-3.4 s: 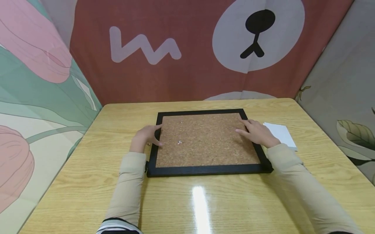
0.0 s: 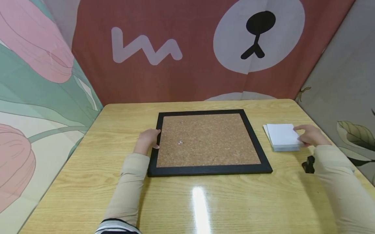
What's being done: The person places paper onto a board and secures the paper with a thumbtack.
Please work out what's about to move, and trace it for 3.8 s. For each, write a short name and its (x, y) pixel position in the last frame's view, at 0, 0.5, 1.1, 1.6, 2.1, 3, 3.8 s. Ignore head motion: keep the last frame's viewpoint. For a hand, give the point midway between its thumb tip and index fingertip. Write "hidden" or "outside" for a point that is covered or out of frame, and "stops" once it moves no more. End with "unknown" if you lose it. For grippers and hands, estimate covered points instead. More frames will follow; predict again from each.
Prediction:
white sheet of note paper: (284, 136) (276, 133) (264, 131) (256, 130) (250, 128) (237, 128) (230, 127)
right hand: (300, 135) (290, 134) (277, 131) (269, 130) (263, 127) (249, 127) (243, 124)

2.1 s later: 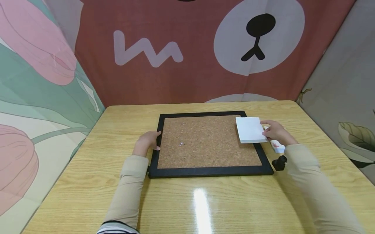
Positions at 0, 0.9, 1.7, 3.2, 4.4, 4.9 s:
white sheet of note paper: (251, 129) (238, 129) (231, 128) (210, 128) (198, 129) (193, 128)
right hand: (264, 129) (250, 128) (243, 125) (223, 125) (210, 126) (204, 126)

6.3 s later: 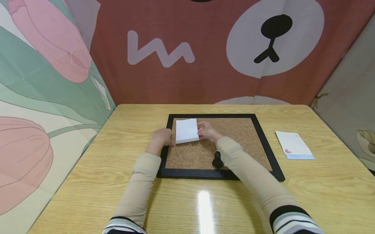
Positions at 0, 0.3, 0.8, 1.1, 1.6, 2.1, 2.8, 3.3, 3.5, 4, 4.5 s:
left hand: (173, 143) (174, 141) (177, 139) (179, 135) (179, 135) (181, 134) stops
right hand: (199, 129) (197, 130) (195, 130) (195, 132) (194, 130) (207, 132) (216, 132) stops

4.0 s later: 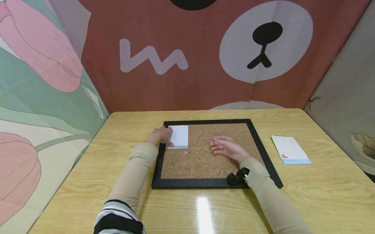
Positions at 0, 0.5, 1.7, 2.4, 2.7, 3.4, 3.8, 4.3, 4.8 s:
left hand: (175, 138) (174, 137) (174, 136) (173, 137) (173, 137) (173, 137) (172, 137) (158, 134) (154, 143)

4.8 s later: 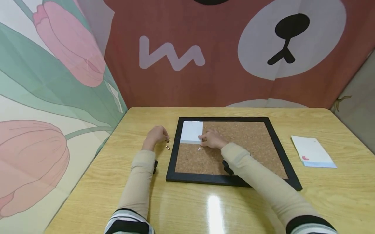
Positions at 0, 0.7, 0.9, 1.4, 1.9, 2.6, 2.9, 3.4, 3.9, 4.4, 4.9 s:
gold thumbtack: (168, 138) (167, 139) (168, 139) (171, 137) (172, 134) (177, 131) (182, 123) (189, 121) (191, 126) stops
left hand: (169, 138) (169, 140) (168, 140) (168, 136) (172, 135) (179, 131) (183, 124) (190, 121) (191, 125) (191, 126) unknown

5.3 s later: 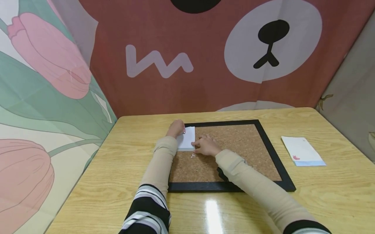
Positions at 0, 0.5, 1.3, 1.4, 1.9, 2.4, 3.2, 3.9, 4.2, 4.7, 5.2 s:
right hand: (194, 148) (193, 148) (193, 147) (193, 148) (193, 148) (193, 148) (195, 144) (205, 140) (215, 139) (228, 139) (235, 141)

